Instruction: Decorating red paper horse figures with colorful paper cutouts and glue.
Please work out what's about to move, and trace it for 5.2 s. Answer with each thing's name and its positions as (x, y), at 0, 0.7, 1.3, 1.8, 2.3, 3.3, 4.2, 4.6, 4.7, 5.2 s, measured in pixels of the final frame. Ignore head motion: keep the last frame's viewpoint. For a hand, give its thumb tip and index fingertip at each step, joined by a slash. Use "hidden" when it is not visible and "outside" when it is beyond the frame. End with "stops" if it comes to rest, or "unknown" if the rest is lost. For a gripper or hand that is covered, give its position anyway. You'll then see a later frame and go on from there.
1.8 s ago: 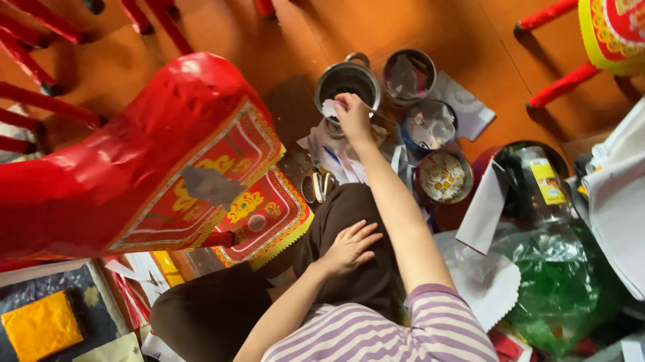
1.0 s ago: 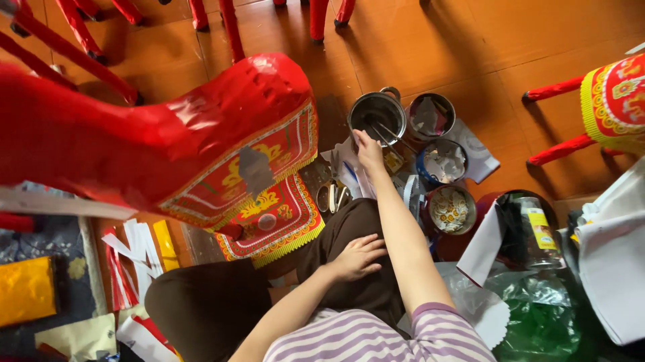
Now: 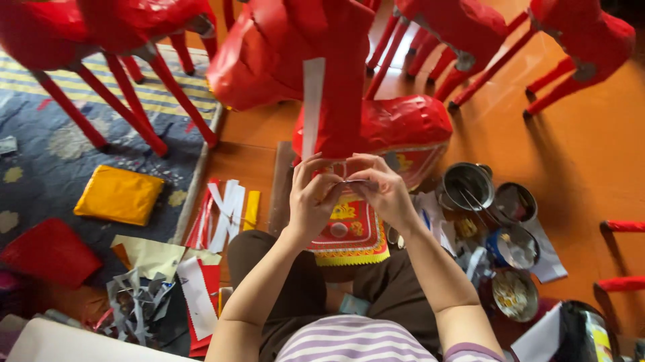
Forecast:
small feathered paper cutout: (350, 182) (321, 55) (319, 51) hidden hidden hidden hidden hidden hidden hidden
yellow fringed paper strip: hidden hidden hidden hidden (177, 286) (260, 233) (287, 238) (327, 249) (340, 249) (357, 229)
white-backed yellow paper strips: hidden hidden hidden hidden (182, 296) (259, 254) (274, 258) (176, 299) (192, 322) (224, 308)
left hand: (343, 181)/(339, 180) (321, 72)/(252, 1) (313, 71)/outside (171, 176)/(151, 170) (197, 259)/(198, 259) (261, 251)/(253, 242) (267, 242)/(266, 241) (169, 294)/(167, 285) (182, 305)/(179, 294) (349, 247)/(338, 217)
right hand: (348, 186)/(347, 181) (326, 63)/(342, 69) (334, 61)/(355, 55) (399, 141)/(404, 139) (385, 228)/(389, 230) (259, 245)/(262, 241) (282, 239)/(289, 235) (332, 249)/(333, 228) (339, 245)/(343, 230) (348, 224)/(350, 219)

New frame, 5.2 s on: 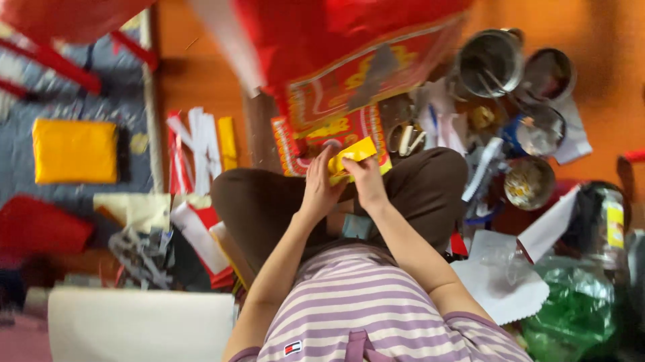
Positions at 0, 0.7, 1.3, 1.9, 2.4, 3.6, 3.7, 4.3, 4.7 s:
yellow fringed paper strip: (352, 158) (336, 141) (325, 144) (331, 147) (336, 148) (333, 153) stops
thin glue applicator stick: (481, 80) (490, 75) (450, 91) (352, 169) (357, 161) (360, 205) (363, 202) (342, 163) (337, 141)
left hand: (345, 178)/(328, 147) (327, 167)/(323, 162) (330, 170)/(323, 161) (333, 170)/(328, 161) (334, 172)/(331, 163) (335, 176)/(330, 166) (337, 176)/(331, 165) (346, 181)/(337, 169) (337, 171)/(335, 173)
right hand: (340, 155)/(343, 147) (487, 90)/(489, 83) (447, 102)/(447, 94) (374, 187)/(366, 177) (368, 175)/(360, 162) (373, 219)/(363, 209) (380, 218)/(371, 208) (362, 185)/(352, 169) (353, 164)/(347, 154)

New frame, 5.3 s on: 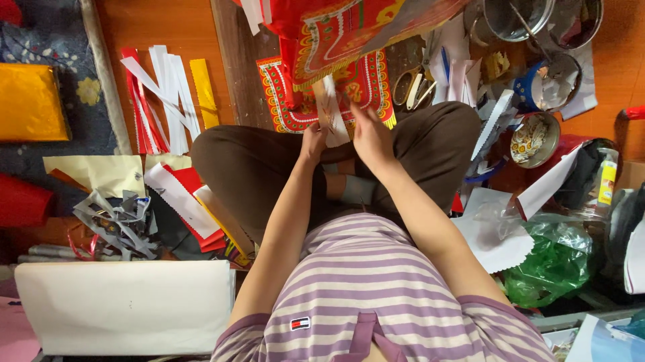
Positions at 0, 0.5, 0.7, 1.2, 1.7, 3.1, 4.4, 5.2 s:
thin glue applicator stick: (345, 99) (341, 136) (349, 153) (420, 108) (504, 54) stops
left hand: (325, 127)/(327, 127) (324, 127)/(326, 121) (321, 122)/(324, 120) (325, 129)/(324, 118) (331, 143)/(333, 134) (212, 148)/(153, 106) unknown
right hand: (358, 123)/(350, 108) (363, 160)/(354, 147) (373, 177)/(360, 163) (435, 152)/(426, 139) (379, 125)/(374, 114) (450, 86)/(459, 77) unknown

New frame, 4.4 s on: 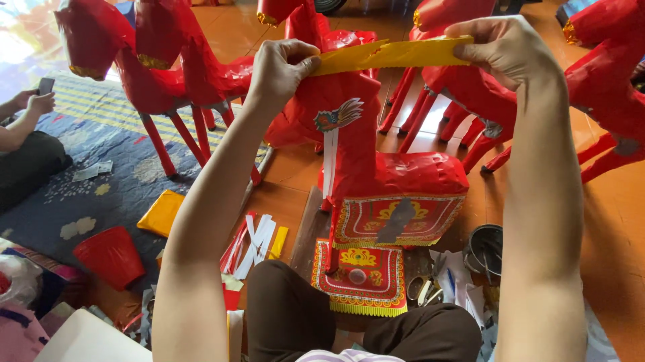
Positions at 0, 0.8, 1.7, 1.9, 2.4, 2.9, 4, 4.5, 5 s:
yellow fringed paper strip: (388, 54) (380, 61) (362, 75) (366, 74) (355, 79) (349, 81) (348, 81) (350, 80) (349, 76)
left hand: (322, 61)/(321, 52) (321, 65)/(321, 61) (315, 66)/(313, 61) (315, 66)/(314, 61) (315, 67)/(313, 62) (313, 68)/(312, 63) (310, 69)/(308, 64) stops
right hand: (455, 50)/(447, 33) (448, 63)/(446, 52) (426, 98)/(424, 90) (434, 94)/(432, 85) (405, 121)/(406, 115) (389, 126)/(390, 122) (372, 135)/(370, 132) (380, 129)/(393, 103) (373, 143)/(384, 125)

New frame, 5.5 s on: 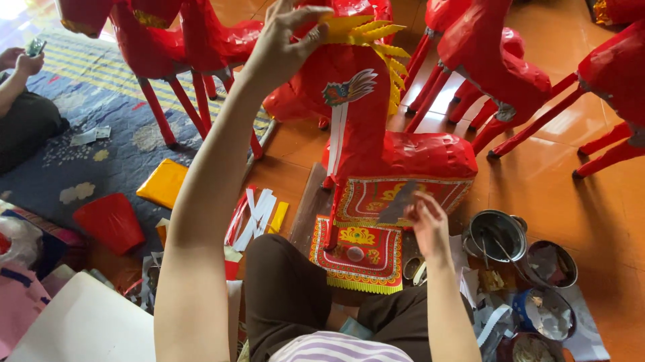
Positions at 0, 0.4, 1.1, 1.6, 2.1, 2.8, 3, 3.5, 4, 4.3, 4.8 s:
red paper horse figure: (373, 151) (373, 151) (373, 151) (388, 151) (388, 155) (395, 184) (388, 192) (381, 173) (385, 156) (384, 157) (379, 170)
yellow fringed paper strip: (375, 38) (378, 42) (445, 87) stops
left hand: (325, 27)/(330, 13) (319, 32)/(317, 19) (279, 231)/(282, 228) (289, 228)/(291, 225) (330, 230)/(323, 204) (346, 272)/(349, 254) (345, 274)/(351, 254) (319, 221)/(305, 202) (325, 215)/(313, 191) (327, 214)/(321, 203) (323, 232)/(312, 212)
right hand: (418, 206)/(413, 196) (414, 275)/(409, 269) (377, 280)/(378, 275) (329, 235)/(341, 232) (368, 265)/(381, 260) (368, 247)/(378, 232) (357, 237)/(364, 251) (377, 224)/(385, 219) (412, 209)/(422, 200) (412, 207)/(422, 201) (450, 244)/(457, 238)

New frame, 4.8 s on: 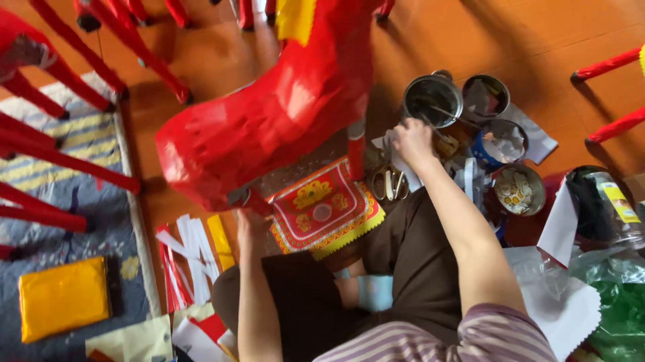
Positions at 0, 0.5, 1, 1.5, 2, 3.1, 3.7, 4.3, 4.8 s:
red paper horse figure: (282, 121) (289, 111) (289, 111) (275, 114) (271, 113) (301, 96) (294, 101) (275, 111) (257, 124)
thin glue applicator stick: (423, 119) (414, 125) (417, 105) (406, 29) (425, 8) hidden (205, 195) (379, 107) (435, 104)
left hand: (272, 215)/(246, 205) (253, 238)/(247, 230) (256, 225)/(244, 218) (268, 206)/(248, 199) (270, 204)/(251, 199) (266, 209)/(252, 204) (264, 208)/(251, 205) (265, 206)/(253, 205) (269, 209)/(259, 209)
right hand: (395, 141)/(397, 131) (425, 145)/(421, 135) (420, 144)/(420, 132) (418, 113)/(411, 99) (422, 104)/(415, 97) (343, 190)/(337, 183) (253, 216)/(245, 210) (380, 148)/(381, 141) (442, 120)/(443, 122)

